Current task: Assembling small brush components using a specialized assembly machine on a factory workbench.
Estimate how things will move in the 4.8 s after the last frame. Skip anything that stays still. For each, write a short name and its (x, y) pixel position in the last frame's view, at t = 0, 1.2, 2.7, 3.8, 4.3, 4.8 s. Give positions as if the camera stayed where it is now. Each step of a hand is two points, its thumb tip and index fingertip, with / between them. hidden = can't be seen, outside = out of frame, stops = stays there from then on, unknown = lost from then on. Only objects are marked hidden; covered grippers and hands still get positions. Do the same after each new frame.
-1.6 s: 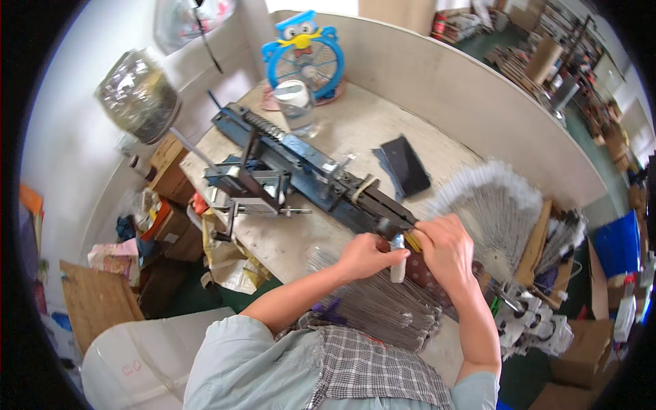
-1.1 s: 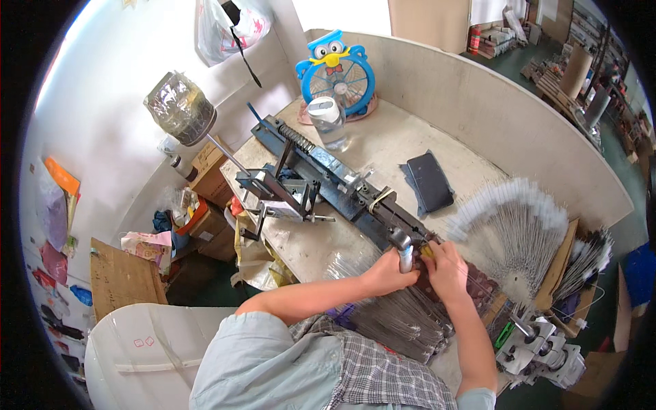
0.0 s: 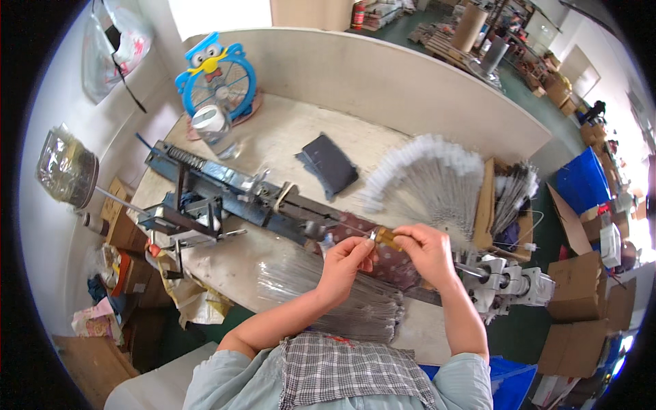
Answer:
small yellow brass block: (386, 238) (363, 232) (358, 223) hidden (352, 246) (352, 246)
tuft of white bristles: (372, 236) (353, 229) (354, 229) (362, 232) (365, 237) (365, 237)
left hand: (366, 244)/(374, 250) (336, 226)/(359, 232) (358, 236)/(358, 232) (349, 227)/(363, 229) (340, 242)/(352, 237) (198, 269)/(195, 263)
right hand: (401, 238)/(402, 231) (367, 233)/(371, 221) (373, 244)/(373, 232) (382, 244)/(388, 232) (390, 264)/(392, 255) (384, 293)/(384, 287)

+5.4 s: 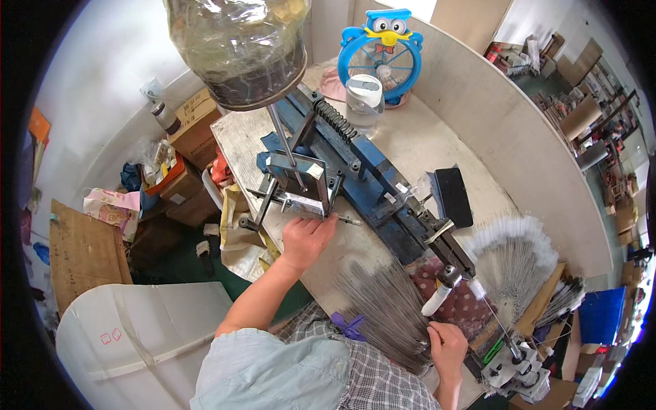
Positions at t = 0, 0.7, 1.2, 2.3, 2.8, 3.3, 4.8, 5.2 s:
white-wrapped clamp lever: (436, 299) (436, 299) (436, 299) (436, 299) (436, 299) (436, 299) (443, 284) (438, 288)
small yellow brass block: (454, 287) (454, 287) (454, 287) (454, 287) (454, 287) (454, 287) (440, 286) (441, 294)
wire brush stem: hidden hidden hidden hidden (518, 301) (507, 319) (506, 332) (506, 332)
tuft of white bristles: (476, 288) (476, 288) (476, 288) (476, 288) (445, 278) hidden hidden hidden
black metal dispenser lever: (263, 207) (263, 207) (236, 189) (278, 218) stops
left hand: (330, 226)/(334, 216) (313, 237)/(310, 242) (223, 184)/(227, 191) (415, 279)/(421, 296) (472, 295)/(472, 294) (466, 309)/(465, 305) (431, 291)/(429, 284) (349, 233)/(355, 237)
right hand: (432, 330)/(434, 326) (436, 331)/(437, 327) (437, 337)/(439, 336) (529, 355)/(533, 343) (506, 323)/(506, 318) (500, 322)/(501, 319) (443, 304)/(448, 295) (439, 299)/(446, 293)

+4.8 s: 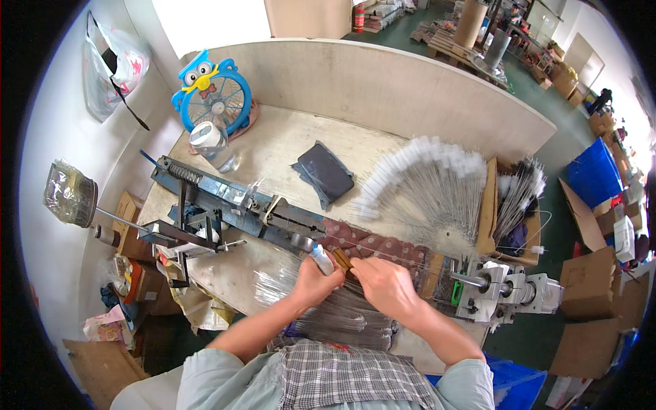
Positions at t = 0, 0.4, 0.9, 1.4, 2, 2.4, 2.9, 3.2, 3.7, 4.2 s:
small yellow brass block: (342, 259) (352, 266) (359, 262) (383, 262) (352, 244) (350, 242) (347, 236) (344, 234) (346, 236) (348, 246)
tuft of white bristles: hidden hidden (242, 246) (374, 244) (343, 237) (344, 235) (350, 239) (346, 238) (351, 240) (358, 247)
left hand: (342, 267)/(338, 261) (245, 253)/(254, 253) (240, 251)/(243, 253) (367, 251)/(373, 252) (338, 242)/(354, 249) (329, 238)/(344, 240) (349, 244)/(351, 243) (345, 244)/(349, 239) (350, 243)/(351, 240) (310, 238)/(346, 238)
right hand: (357, 274)/(356, 264) (353, 271)/(359, 262) (374, 267)/(373, 256) (391, 267)/(393, 254) (358, 238)/(361, 235) (350, 245)/(352, 227) (366, 254)/(364, 241) (361, 252)/(357, 236) (364, 254)/(367, 237) (376, 262)/(379, 252)

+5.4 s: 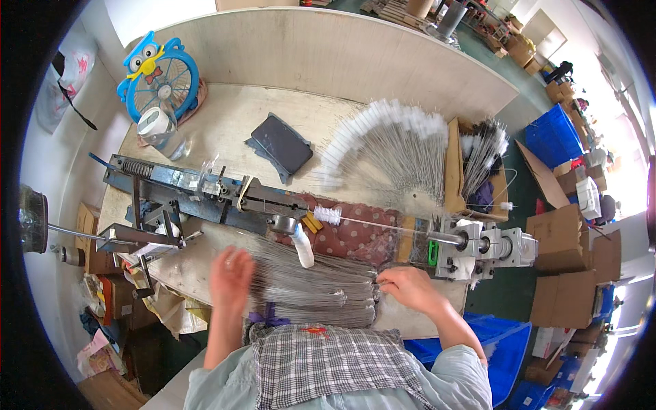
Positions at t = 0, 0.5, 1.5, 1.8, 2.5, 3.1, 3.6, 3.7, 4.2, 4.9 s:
white-wrapped clamp lever: (302, 246) (262, 238) (240, 236) (240, 236) (296, 245) (287, 239) stops
small yellow brass block: (312, 222) (312, 222) (312, 222) (312, 222) (312, 222) (312, 236) (334, 222) (338, 210) (347, 217) (319, 215)
wire brush stem: hidden (381, 282) (348, 225) (377, 227) (405, 231) stops
tuft of white bristles: hidden hidden hidden hidden hidden hidden (243, 240) (310, 233) (327, 218) (311, 211)
left hand: (223, 254)/(231, 249) (239, 219)/(270, 236) (341, 265)/(340, 255) (248, 238)/(260, 240) (299, 228)/(301, 233) (183, 246)/(190, 246) (239, 249)/(243, 251) (305, 242)/(312, 243) (330, 220)/(335, 221) (289, 211)/(316, 214)
right hand: (384, 288)/(381, 280) (400, 281)/(394, 277) (368, 231)/(370, 225) (295, 212)/(301, 209) (334, 241)/(330, 231) (317, 239)/(316, 228) (349, 227)/(347, 214) (355, 216)/(354, 205) (358, 222)/(357, 211) (321, 215)/(325, 208)

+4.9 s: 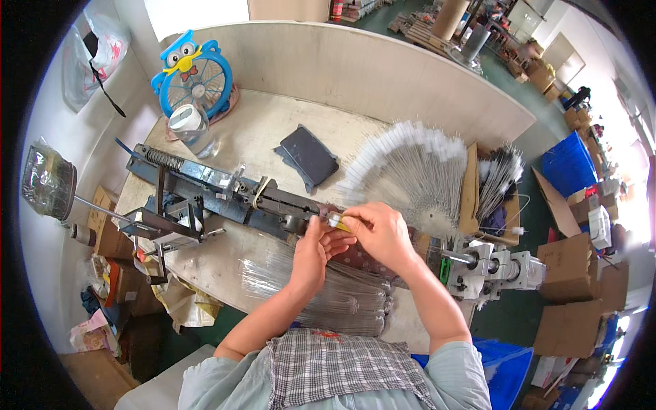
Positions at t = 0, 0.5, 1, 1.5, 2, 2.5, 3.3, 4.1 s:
small yellow brass block: (343, 223) (347, 214) (338, 215) (334, 212) (335, 211) (336, 212) (337, 228) (337, 228)
tuft of white bristles: (334, 219) (332, 215) (331, 221) (333, 221) (338, 221) (339, 219) (354, 221) (354, 221)
left hand: (316, 217)/(340, 223) (328, 222)/(334, 221) (331, 225)/(336, 219) (312, 220)/(334, 220) (326, 223)/(333, 221) (328, 223)/(334, 219) (278, 244)/(287, 237) (244, 250)/(253, 244)
right hand: (346, 223)/(350, 217) (344, 229)/(343, 215) (349, 234)/(345, 218) (340, 233)/(341, 212) (347, 232)/(351, 212) (353, 233)/(355, 217) (380, 280)/(380, 273) (395, 279)/(395, 275)

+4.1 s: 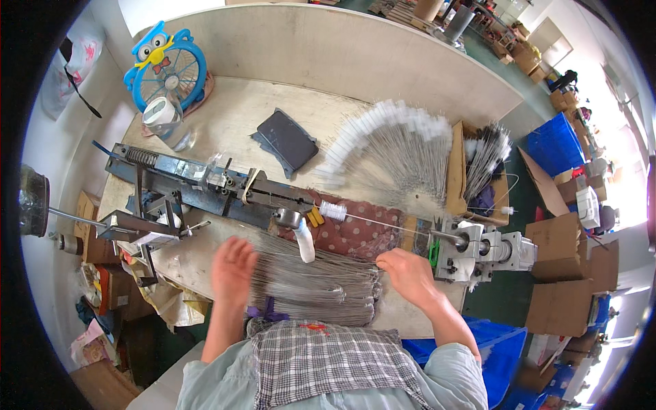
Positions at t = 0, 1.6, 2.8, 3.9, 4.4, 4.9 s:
white-wrapped clamp lever: (304, 242) (304, 242) (294, 232) (291, 238) (291, 238) hidden
small yellow brass block: (315, 217) (315, 217) (315, 217) (345, 208) (363, 229) (325, 202)
wire brush stem: hidden (318, 218) (344, 215) stops
tuft of white bristles: hidden hidden hidden (283, 236) (343, 210) (314, 205)
left hand: (224, 246)/(234, 239) (348, 252)/(344, 244) (312, 237)/(307, 235) (276, 244)/(283, 245) (338, 219)/(342, 218) (308, 214)/(316, 220)
right hand: (381, 266)/(380, 262) (334, 225)/(335, 222) (329, 244)/(329, 238) (363, 211)/(361, 200) (369, 230)/(365, 218) (328, 206)/(331, 201)

